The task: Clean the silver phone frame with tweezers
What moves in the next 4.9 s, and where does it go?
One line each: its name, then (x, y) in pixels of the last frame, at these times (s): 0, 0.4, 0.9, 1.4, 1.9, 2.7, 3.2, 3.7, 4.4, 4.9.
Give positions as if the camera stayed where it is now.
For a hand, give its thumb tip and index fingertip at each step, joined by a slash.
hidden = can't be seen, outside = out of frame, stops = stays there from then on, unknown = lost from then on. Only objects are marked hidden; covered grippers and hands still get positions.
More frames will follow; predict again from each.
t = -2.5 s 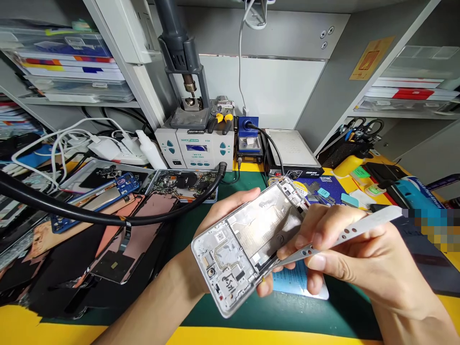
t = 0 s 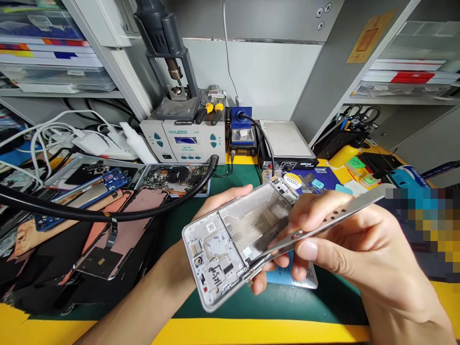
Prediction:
silver phone frame: (241, 241) (238, 240) (238, 237) (247, 239) (253, 245) (255, 240) (300, 222) (347, 258) hidden (316, 335)
metal tweezers: (320, 228) (321, 228) (318, 220) (373, 186) (355, 194) (352, 201) (457, 212) hidden hidden outside
left hand: (246, 186)/(291, 229) (245, 188)/(291, 232) (242, 184)/(296, 220) (247, 188)/(292, 239) (249, 194)/(299, 259) (263, 199)/(288, 264) (267, 221)/(315, 226) unknown
right hand: (299, 259)/(311, 237) (302, 261)/(321, 244) (300, 239)/(306, 222) (340, 166)/(332, 154) (339, 173)/(312, 166) (327, 176)/(310, 172) (458, 176)/(421, 155) unknown

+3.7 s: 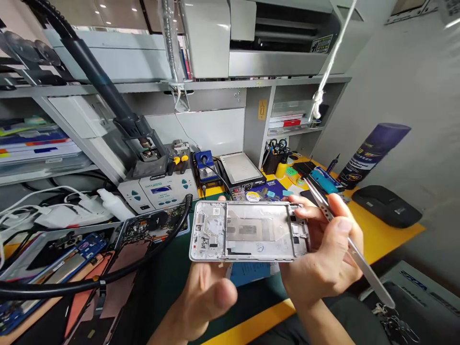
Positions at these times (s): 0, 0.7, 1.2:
silver phone frame: (248, 231) (238, 264) (246, 272)
metal tweezers: (346, 240) (339, 284) (340, 307)
left hand: (228, 278)/(244, 231) (180, 296)/(222, 213) (154, 244)/(228, 214)
right hand: (339, 216)/(333, 198) (337, 257)/(317, 233) (332, 274)/(310, 250)

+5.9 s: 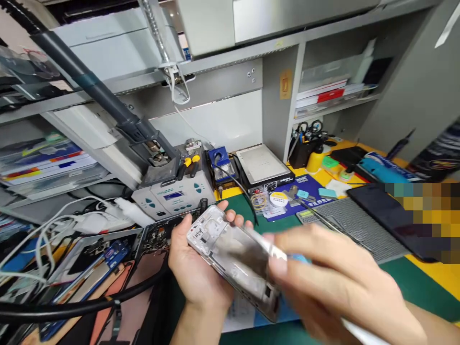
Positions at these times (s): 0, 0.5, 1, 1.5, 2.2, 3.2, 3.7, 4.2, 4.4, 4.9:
silver phone frame: (236, 261) (238, 259) (258, 283) (258, 299) (252, 300) (250, 303) (248, 295) (255, 293) (251, 289) (247, 289)
metal tweezers: (316, 292) (335, 249) (330, 220) (341, 242) stops
yellow squeeze bottle: (314, 161) (314, 161) (314, 161) (313, 161) (289, 341) outside outside (331, 161) (320, 158) (312, 163)
left hand: (190, 215)/(224, 206) (200, 211)/(227, 208) (225, 219)/(251, 220) (226, 220)/(262, 222) (234, 216)/(268, 224) (232, 218)/(269, 226) (232, 216)/(266, 220) (228, 215)/(263, 214) (221, 215)/(254, 211) (215, 214)/(251, 210)
right hand: (275, 265)/(259, 263) (307, 249)/(301, 234) (310, 210)/(311, 198) (307, 152)/(316, 147) outside outside outside (321, 160)/(327, 156) (313, 154)/(321, 149) (308, 158)/(316, 152)

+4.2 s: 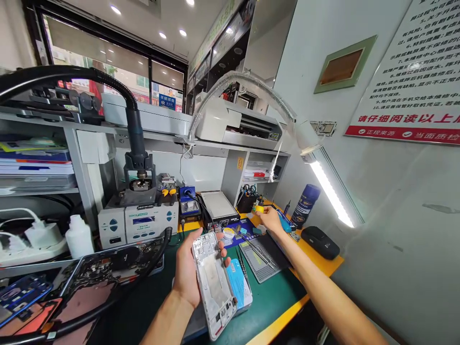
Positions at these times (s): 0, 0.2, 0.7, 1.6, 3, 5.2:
silver phone frame: (213, 284) (213, 279) (210, 278) (222, 240) (216, 243) (203, 252)
left hand: (205, 230)/(223, 233) (201, 230)/(219, 230) (197, 229)/(218, 229) (210, 226)/(204, 223) (211, 230)/(207, 232) (197, 224)/(215, 227)
right hand: (254, 208)/(257, 207) (251, 204)/(255, 202) (248, 206)/(252, 203) (227, 238)/(230, 247) (225, 247)/(228, 248) (255, 252)/(256, 247)

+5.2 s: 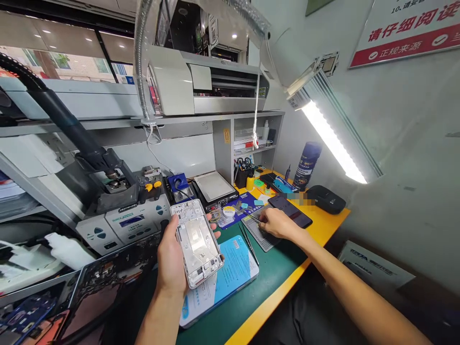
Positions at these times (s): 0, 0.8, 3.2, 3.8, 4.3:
silver phone frame: (196, 241) (199, 244) (207, 246) (191, 242) (197, 233)
small metal scraper blade: hidden hidden (207, 230) (193, 231) (196, 237)
left hand: (183, 216)/(207, 212) (181, 217)/(206, 213) (190, 226)/(217, 220) (178, 224)/(196, 219) (179, 230)/(206, 217)
right hand: (258, 224)/(260, 218) (243, 208)/(246, 203) (204, 238)/(205, 248) (189, 232)/(196, 244) (193, 238)/(200, 251)

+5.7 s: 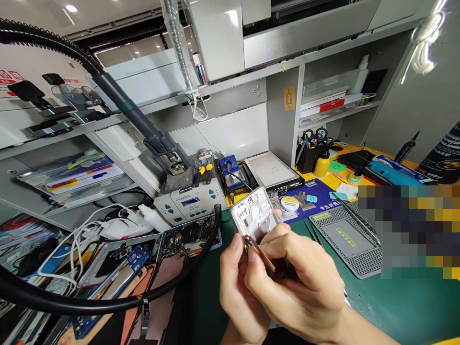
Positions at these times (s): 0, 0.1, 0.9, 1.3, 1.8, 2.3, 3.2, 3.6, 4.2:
silver phone frame: (260, 235) (260, 234) (264, 227) (297, 222) (305, 222) (307, 219) (300, 222) stops
small metal scraper blade: (259, 252) (259, 252) (266, 242) (293, 204) (295, 212) (300, 216) (297, 218) stops
left hand: (238, 231)/(270, 219) (237, 231)/(269, 219) (245, 226)/(274, 215) (280, 196)/(292, 201) (288, 202)/(298, 204) (287, 201)/(294, 206) (277, 202)/(293, 206) (277, 203)/(291, 213) (275, 203)/(294, 204)
right hand: (257, 248)/(265, 273) (259, 246)/(267, 274) (261, 241)/(277, 265) (276, 197)/(293, 218) (289, 212)/(303, 232) (297, 214)/(312, 236) (292, 218)/(309, 238) (291, 218)/(313, 238) (291, 222)/(311, 243)

